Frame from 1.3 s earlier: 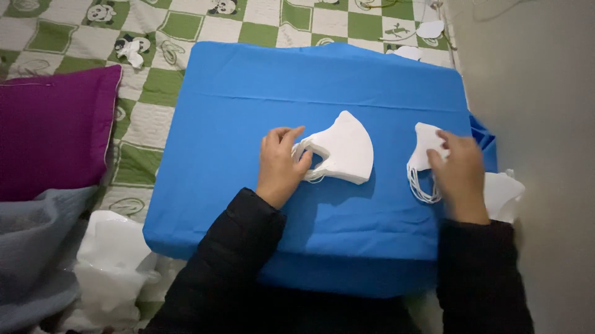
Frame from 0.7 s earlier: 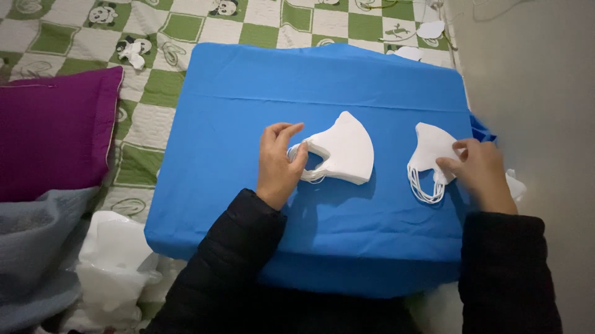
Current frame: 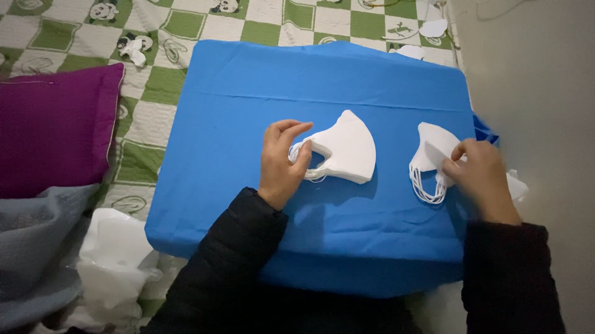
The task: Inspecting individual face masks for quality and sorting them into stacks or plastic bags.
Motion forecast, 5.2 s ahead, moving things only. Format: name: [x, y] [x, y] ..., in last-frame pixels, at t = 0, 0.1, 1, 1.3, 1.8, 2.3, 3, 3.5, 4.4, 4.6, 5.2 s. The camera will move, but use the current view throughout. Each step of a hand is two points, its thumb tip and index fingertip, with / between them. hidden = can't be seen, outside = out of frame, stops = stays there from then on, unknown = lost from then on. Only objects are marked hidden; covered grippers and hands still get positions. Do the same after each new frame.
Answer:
white folded face mask: [440, 149] [440, 149] [358, 144] [352, 145] [352, 145] [352, 145] [352, 145] [352, 145] hidden hidden hidden
white folded face mask: hidden hidden [445, 152] [445, 152] [445, 152] [441, 151] [441, 149] [440, 147] [362, 140] [354, 143] [354, 145]
left hand: [308, 142]/[310, 125] [312, 144]/[313, 128] [310, 142]/[312, 133] [308, 149]/[309, 135] [310, 154]/[304, 135] [309, 144]/[305, 129] [309, 143]/[306, 129] [309, 144]/[307, 129] [312, 143]/[310, 120] [310, 143]/[310, 123] [314, 148]/[308, 126]
right hand: [443, 162]/[454, 161] [445, 166]/[452, 161] [380, 146]/[374, 138] [374, 147]/[370, 134] [383, 148]/[385, 131] [447, 149]/[470, 139] [446, 153]/[465, 136] [447, 155]/[465, 143] [390, 147]/[395, 124] [381, 150]/[379, 130] [442, 151]/[444, 137]

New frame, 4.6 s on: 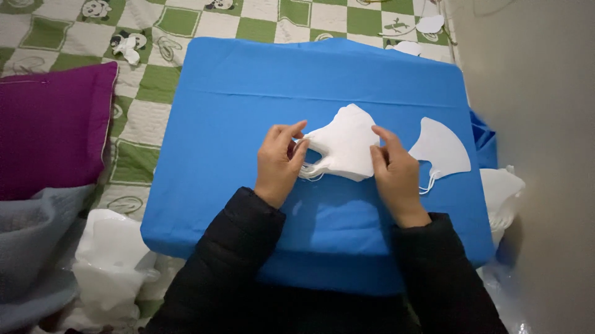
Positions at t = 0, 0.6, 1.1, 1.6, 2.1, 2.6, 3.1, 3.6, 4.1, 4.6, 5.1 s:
white folded face mask: [441, 148] [433, 147] [440, 146] [379, 128] [347, 139] [348, 142] hidden hidden hidden hidden hidden
thick stack of white face masks: [347, 148] [347, 148] [347, 148] [347, 148] [347, 148] [349, 147] [359, 179] [361, 188] [363, 187] [357, 190] [358, 195]
left hand: [305, 141]/[305, 122] [309, 147]/[304, 124] [311, 143]/[308, 121] [330, 141]/[329, 111] [317, 128]/[300, 109] [344, 140]/[320, 142] [354, 196]/[346, 173] [361, 199]/[351, 177] [351, 195]/[353, 180] [357, 197]/[350, 183] [361, 199]/[351, 189]
right hand: [376, 148]/[375, 127] [438, 148]/[440, 134] [450, 154]/[460, 151] [407, 142]/[407, 115] [369, 142]/[382, 121] [353, 155]/[372, 131] [357, 201]/[385, 165] [362, 212]/[391, 169] [361, 211]/[383, 171] [352, 209]/[368, 172] [354, 213]/[367, 176]

